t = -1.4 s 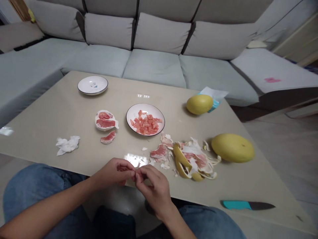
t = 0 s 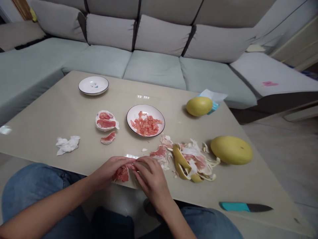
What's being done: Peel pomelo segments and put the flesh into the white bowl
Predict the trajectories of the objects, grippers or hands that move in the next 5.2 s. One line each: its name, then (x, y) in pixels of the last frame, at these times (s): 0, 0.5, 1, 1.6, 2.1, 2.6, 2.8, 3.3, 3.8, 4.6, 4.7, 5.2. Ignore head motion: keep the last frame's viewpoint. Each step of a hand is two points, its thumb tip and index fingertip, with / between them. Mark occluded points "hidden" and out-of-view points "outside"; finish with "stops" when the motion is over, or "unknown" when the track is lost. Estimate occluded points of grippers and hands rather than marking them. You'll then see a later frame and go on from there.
pink pomelo segment: (122, 174) (121, 173) (119, 165) (124, 158) (131, 163) (132, 160) (131, 161) (132, 161) (135, 163) (137, 164) (137, 162) (134, 168)
left hand: (134, 160)/(140, 162) (130, 156)/(137, 160) (125, 151)/(129, 150) (124, 144)/(131, 137) (134, 164)/(134, 154) (132, 164)/(134, 161) (133, 166)/(133, 163) (134, 165)/(131, 166) (134, 166)/(131, 172) (132, 170)/(131, 173) (132, 168)/(130, 171) (132, 172)/(131, 173)
right hand: (138, 170)/(132, 163) (143, 162)/(138, 163) (153, 136)/(151, 134) (132, 162)/(132, 152) (134, 160)/(132, 157) (133, 168)/(134, 152) (137, 161)/(134, 155) (138, 157)/(133, 157) (136, 158)/(133, 159) (141, 159)/(136, 162) (142, 158)/(135, 161) (134, 175)/(133, 166)

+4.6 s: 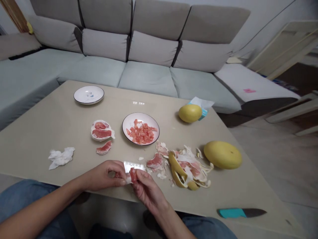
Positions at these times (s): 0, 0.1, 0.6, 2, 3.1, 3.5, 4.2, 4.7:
pink pomelo segment: (133, 175) (133, 173) (130, 180) (131, 179) (131, 184) (131, 179) (131, 189) (116, 178)
left hand: (128, 183)/(127, 185) (128, 180)/(126, 184) (128, 184)/(128, 186) (129, 181)/(130, 184) (128, 186)/(130, 189) (126, 179)/(127, 182) (125, 193)/(128, 197) (124, 185)/(126, 191)
right hand: (137, 170)/(132, 173) (138, 169)/(131, 173) (130, 188)/(130, 177) (130, 177)/(128, 174) (130, 177)/(129, 178) (132, 177)/(130, 173) (130, 200)/(129, 196) (142, 188)/(139, 188)

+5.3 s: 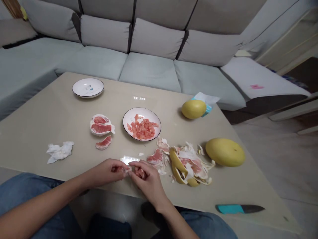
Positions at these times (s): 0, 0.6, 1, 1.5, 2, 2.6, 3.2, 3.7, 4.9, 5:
pink pomelo segment: (122, 171) (120, 175) (118, 170) (117, 162) (122, 162) (130, 162) (128, 165) (128, 169) (121, 170) (120, 169)
left hand: (128, 174)/(129, 175) (124, 181)/(126, 187) (125, 175)/(126, 177) (120, 165)/(125, 160) (120, 158)/(124, 149) (133, 167)/(131, 157) (127, 164)/(134, 158) (129, 167)/(131, 164) (131, 172)/(129, 171) (131, 171)/(128, 171)
right hand: (130, 171)/(128, 167) (131, 178)/(128, 179) (152, 146)/(148, 145) (151, 130)/(150, 130) (150, 150)/(144, 151) (147, 160)/(134, 151) (137, 168)/(134, 158) (136, 166)/(134, 166) (136, 173)/(134, 176) (138, 171)/(136, 175)

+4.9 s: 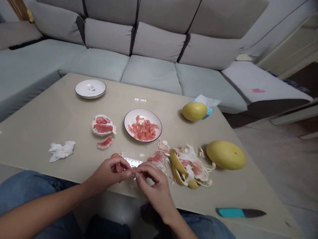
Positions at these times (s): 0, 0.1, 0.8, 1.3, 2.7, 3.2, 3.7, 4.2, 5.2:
pink pomelo segment: (122, 169) (121, 169) (120, 171) (120, 171) (122, 170) (124, 161) (128, 167) (129, 169) (126, 173)
left hand: (132, 172)/(130, 171) (132, 171)/(129, 171) (132, 174)/(129, 173) (132, 175)/(130, 174) (133, 173)/(131, 173) (127, 163)/(130, 156) (130, 171)/(130, 163) (132, 175)/(131, 166) (130, 176)/(134, 170)
right hand: (137, 173)/(135, 176) (139, 171)/(137, 175) (138, 173)/(133, 175) (137, 175)/(134, 176) (133, 175)/(128, 172) (154, 137)/(150, 134) (134, 173)/(132, 166) (135, 173)/(133, 168) (140, 175)/(137, 176)

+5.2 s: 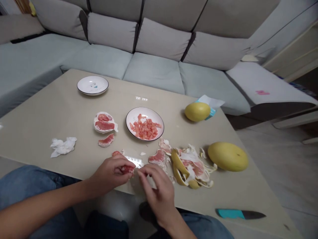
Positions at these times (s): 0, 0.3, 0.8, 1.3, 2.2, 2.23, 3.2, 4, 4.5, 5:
pink pomelo segment: (128, 171) (130, 170) (130, 170) (130, 171) (134, 173) (134, 173) (133, 174) (125, 165) (122, 169) (122, 173)
left hand: (132, 174)/(136, 168) (133, 169)/(133, 164) (134, 180)/(135, 168) (134, 176)/(136, 172) (133, 173)/(134, 171) (134, 174)/(134, 171) (134, 176)/(133, 174) (134, 173)/(132, 167) (133, 171)/(133, 174) (130, 175)/(132, 177)
right hand: (142, 173)/(139, 175) (140, 176)/(139, 166) (138, 176)/(135, 174) (137, 174)/(134, 171) (140, 172)/(140, 172) (140, 172)/(140, 172) (137, 173)/(134, 172) (142, 168)/(140, 166) (136, 173)/(134, 171) (132, 178)/(133, 173)

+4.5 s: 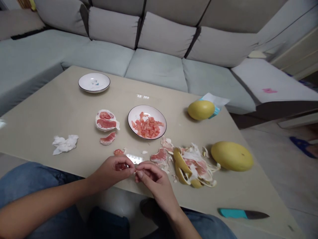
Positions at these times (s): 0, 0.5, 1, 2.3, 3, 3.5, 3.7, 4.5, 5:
pink pomelo segment: (124, 167) (124, 171) (124, 171) (117, 164) (122, 172) (127, 167) (129, 168) (113, 147) hidden
pomelo piece with white membrane: (160, 155) (160, 155) (160, 155) (160, 155) (160, 155) (160, 155) (158, 158) (129, 145) (125, 144)
left hand: (135, 170)/(135, 172) (132, 173)/(134, 176) (134, 178)/(133, 180) (124, 149)/(131, 156) (129, 154)/(137, 162) (131, 170)/(136, 160) (133, 169)/(137, 161) (117, 138)/(120, 136) (124, 148)/(125, 147)
right hand: (138, 172)/(136, 170) (134, 176)/(135, 172) (133, 181)/(137, 180) (162, 131)/(157, 126) (152, 162)/(148, 165) (174, 161)/(168, 161) (164, 162)/(159, 154) (129, 148)/(128, 145) (150, 163)/(146, 163)

